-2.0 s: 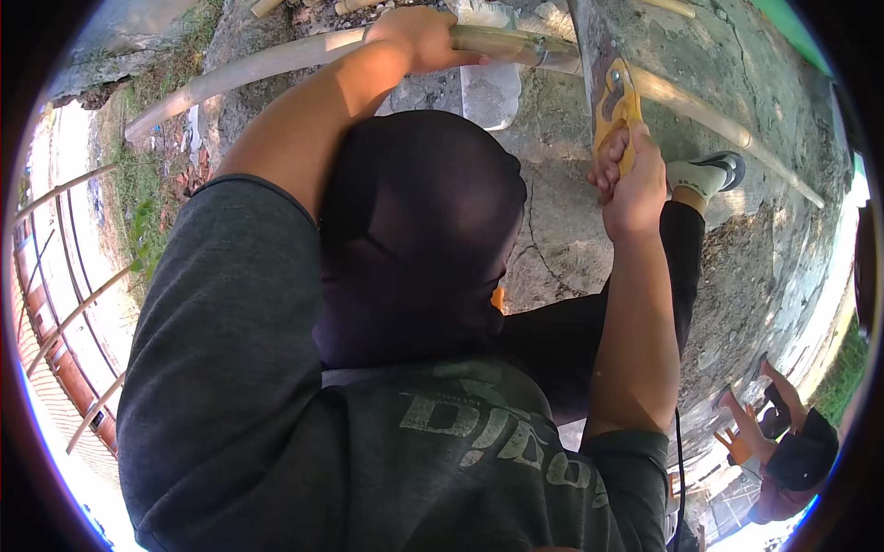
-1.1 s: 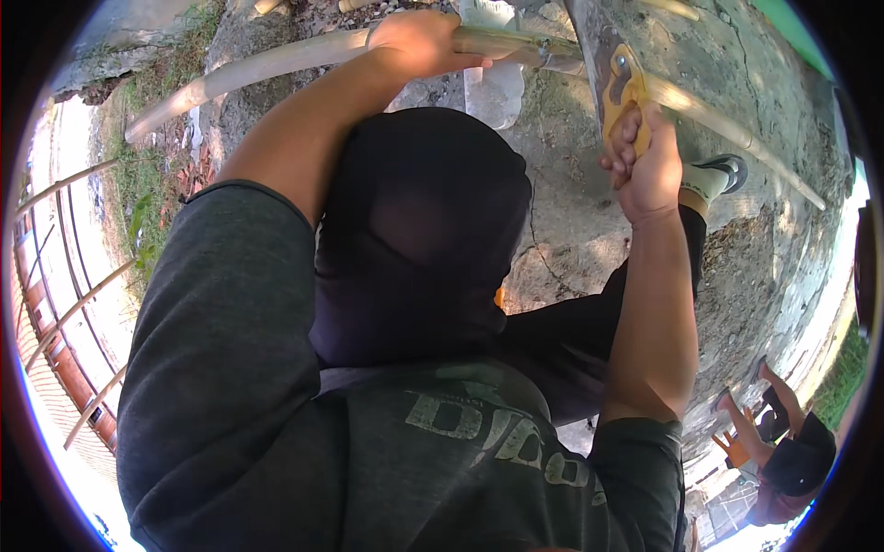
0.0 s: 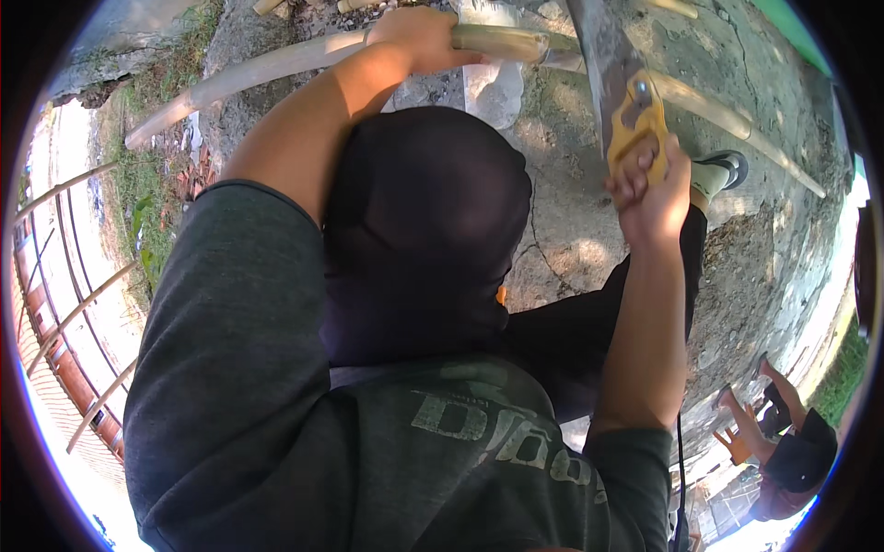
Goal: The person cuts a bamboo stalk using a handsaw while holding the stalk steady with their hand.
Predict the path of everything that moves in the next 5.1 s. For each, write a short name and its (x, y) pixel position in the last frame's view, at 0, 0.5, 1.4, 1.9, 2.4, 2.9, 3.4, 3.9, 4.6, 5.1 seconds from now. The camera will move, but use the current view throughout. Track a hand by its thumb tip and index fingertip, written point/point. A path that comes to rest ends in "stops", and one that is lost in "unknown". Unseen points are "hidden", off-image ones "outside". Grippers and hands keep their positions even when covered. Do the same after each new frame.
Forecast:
long bamboo pole: (517, 46) (520, 45) (517, 46) (516, 45) (516, 45) (519, 47) (521, 47) (511, 51) (513, 60) (521, 72)
handsaw with yellow handle: (626, 86) (630, 103) (624, 89) (620, 106) (612, 139) (610, 152) (623, 137) (614, 80) (614, 105) (674, 121)
left hand: (487, 65)/(447, 40) (485, 65)/(450, 42) (485, 60)/(451, 36) (480, 63)/(445, 40) (482, 61)/(439, 41) (482, 62)/(437, 44) (487, 58)/(438, 37) (472, 66)/(433, 37) (425, 66)/(417, 38) (434, 72)/(435, 37)
right hand: (672, 134)/(648, 158) (674, 161)/(647, 185) (670, 143)/(644, 170) (659, 166)/(631, 190) (648, 214)/(611, 239) (639, 233)/(603, 252) (658, 205)/(629, 228) (660, 134)/(639, 162) (661, 163)/(633, 192) (712, 189)/(683, 207)

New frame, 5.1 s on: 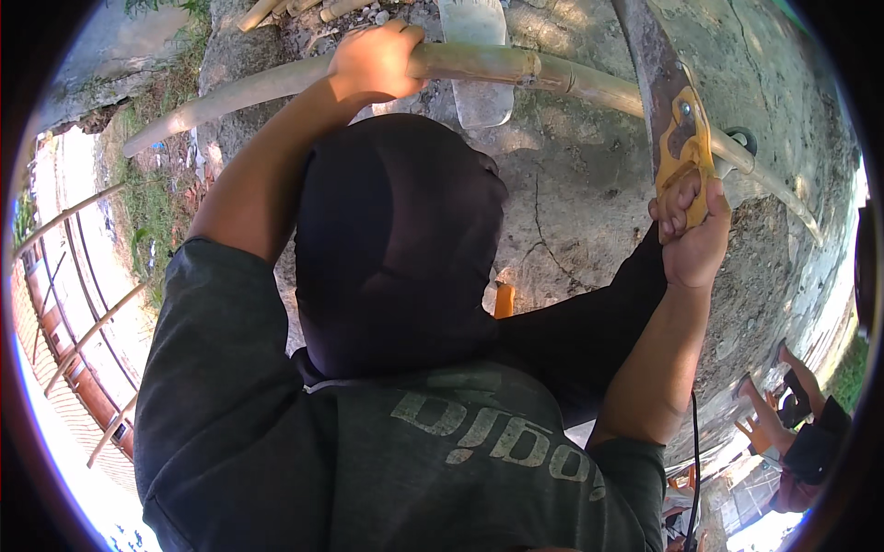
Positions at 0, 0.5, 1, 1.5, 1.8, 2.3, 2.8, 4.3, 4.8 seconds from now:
long bamboo pole: (508, 65) (516, 62) (519, 49) (519, 43) (520, 45) (498, 34) (486, 26) (461, 62) (459, 66)
handsaw with yellow handle: (671, 102) (680, 125) (680, 126) (681, 125) (679, 127) (686, 122) (694, 108) (722, 118) (721, 122)
left hand: (418, 74)/(415, 38) (400, 75)/(410, 42) (430, 58)/(423, 20) (431, 55)/(406, 28) (438, 60)/(405, 31) (402, 47)/(384, 18) (378, 42)/(360, 10) (362, 94)/(342, 67) (359, 84)/(342, 57)
right hand: (718, 174)/(688, 196) (725, 200)/(687, 221) (722, 202)/(685, 220) (719, 198)/(682, 216) (716, 199)/(681, 216) (721, 198)/(684, 210) (729, 189)/(694, 202) (695, 133)/(683, 139) (683, 112)/(682, 117)

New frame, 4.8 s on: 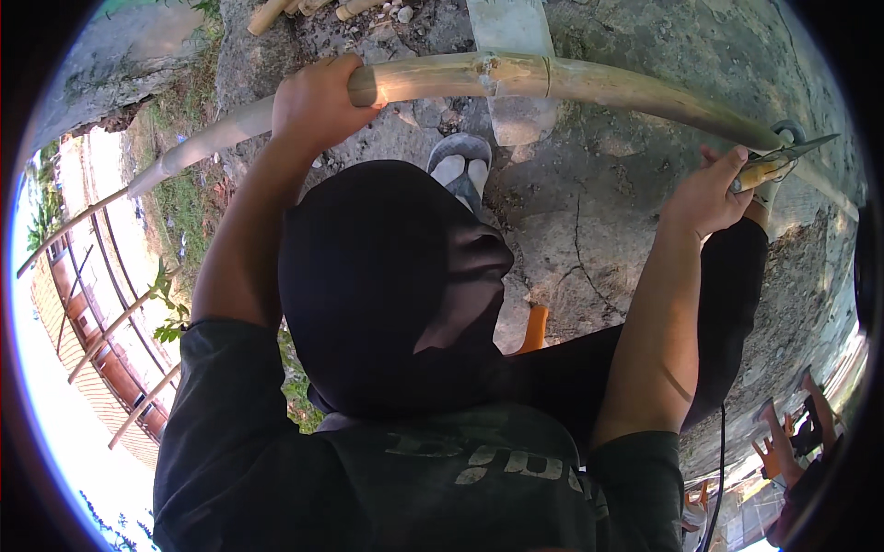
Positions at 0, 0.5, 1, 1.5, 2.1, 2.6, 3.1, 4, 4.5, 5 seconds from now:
long bamboo pole: (492, 75) (487, 88) (494, 88) (525, 88) (531, 85) (534, 85) (527, 82) (486, 42) (480, 35) (476, 35)
handsaw with yellow handle: (780, 160) (780, 174) (762, 174) (755, 175) (792, 225) (787, 181) (786, 164) (804, 202) (641, 179) (622, 193)
left hand: (377, 97)/(356, 67) (374, 113)/(356, 80) (376, 120)/(364, 87) (369, 118)/(362, 82) (371, 116)/(361, 81) (369, 119)/(356, 91) (370, 133)/(356, 101) (394, 85)/(368, 39) (391, 76)/(374, 55) (384, 73)/(379, 56)
right hand: (743, 145)/(739, 146) (741, 125)/(745, 146) (715, 125)/(723, 146) (701, 128)/(698, 144) (771, 172)/(762, 191) (733, 116)/(751, 142) (728, 79)/(748, 115) (789, 361)/(773, 331) (656, 354)/(654, 335) (650, 378)/(648, 347)

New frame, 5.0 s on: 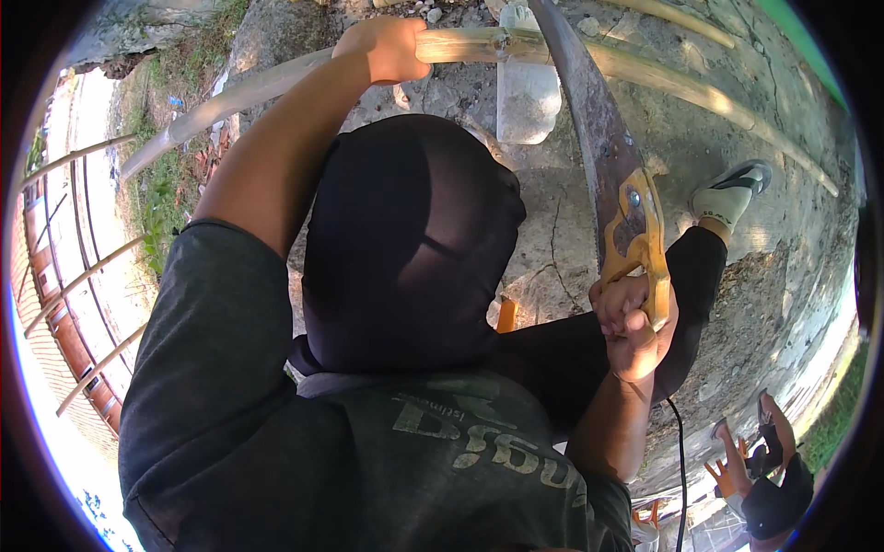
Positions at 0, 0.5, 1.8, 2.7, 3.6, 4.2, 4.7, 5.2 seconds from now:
long bamboo pole: (503, 46) (536, 47) (535, 45) (529, 41) (533, 43) (535, 45) stops
handsaw with yellow handle: (616, 172) (651, 173) (652, 201) (639, 180) (649, 158) (642, 171) (641, 114) (636, 81)
left hand: (416, 59)/(415, 45) (470, 67)/(442, 51) (498, 64)/(448, 39) (496, 62)/(449, 39) (494, 64)/(443, 45) (505, 67)/(455, 41) (521, 61)/(468, 31) (516, 56)/(467, 34)
right hand: (641, 318)/(632, 306) (689, 308)/(660, 284) (702, 308)/(661, 310) (692, 272)/(653, 277) (670, 226)/(677, 220) (673, 272)/(646, 270) (682, 183)/(656, 216) (664, 136)/(643, 172)

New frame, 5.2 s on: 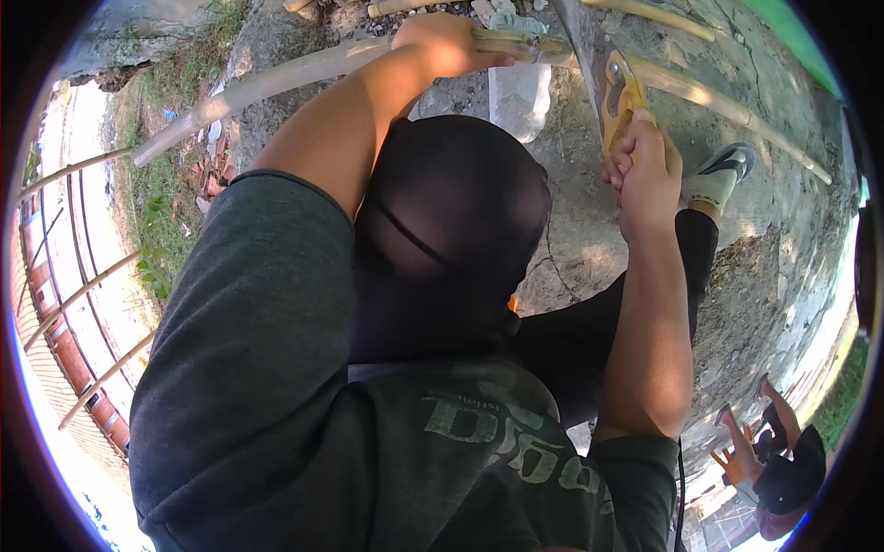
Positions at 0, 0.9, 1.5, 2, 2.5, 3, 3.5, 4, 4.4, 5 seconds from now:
handsaw with yellow handle: (610, 75) (596, 69) (609, 134) (613, 129) (609, 81) (604, 61) (605, 48) (597, 73) (610, 77) (605, 75)
left hand: (500, 59)/(453, 40) (502, 56)/(452, 33) (498, 63)/(449, 42) (496, 68)/(454, 44) (498, 74)/(459, 45) (502, 72)/(465, 43) (502, 71)/(466, 43) (497, 73)/(463, 45) (500, 79)/(464, 47) (472, 82)/(452, 51)
right hand: (639, 122)/(622, 156) (636, 115)/(622, 146) (653, 191)/(630, 223) (657, 182)/(637, 217) (641, 112)/(630, 146) (639, 95)/(627, 128) (630, 74)/(624, 110) (631, 103)/(619, 138) (644, 106)/(635, 139) (645, 108)/(635, 144)

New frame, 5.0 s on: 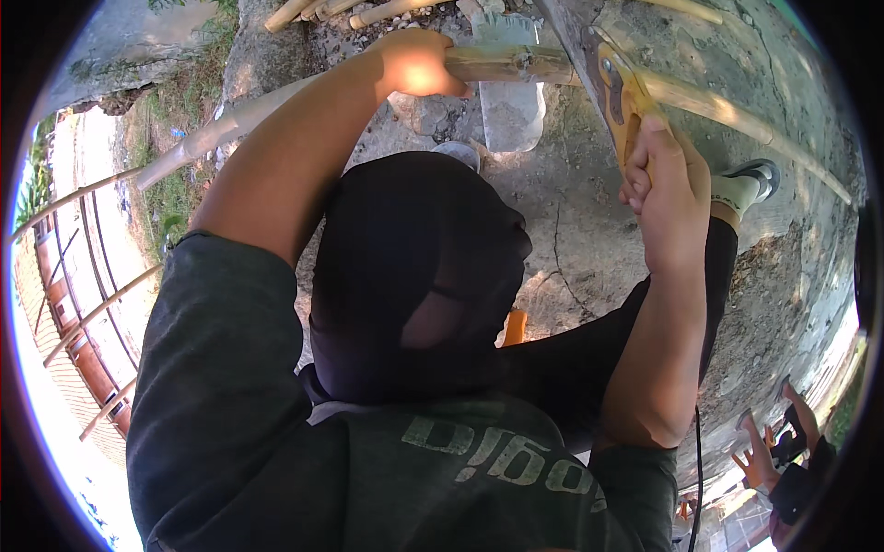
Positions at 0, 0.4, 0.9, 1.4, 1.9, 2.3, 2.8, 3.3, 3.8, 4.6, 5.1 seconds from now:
handsaw with yellow handle: (608, 77) (629, 76) (681, 156) (669, 181) (658, 184) (644, 185) (629, 173) (617, 178) (602, 194) (596, 101) (603, 94)
left hand: (467, 90)/(445, 58) (456, 87)/(438, 60) (459, 86)/(443, 60) (456, 87)/(439, 54) (454, 87)/(438, 58) (454, 86)/(442, 56) (467, 84)/(453, 49) (460, 70)/(460, 50) (459, 67)/(459, 47) (459, 65)/(456, 50) (440, 72)/(433, 42)
right hand: (658, 117)/(646, 161) (716, 111)/(698, 155) (736, 258)/(688, 274) (714, 299)/(669, 299) (701, 302)/(657, 304) (684, 298)/(645, 304) (659, 277)/(628, 297) (652, 274)/(620, 301) (630, 276)/(603, 300) (633, 152)/(617, 193) (653, 148)/(640, 188)

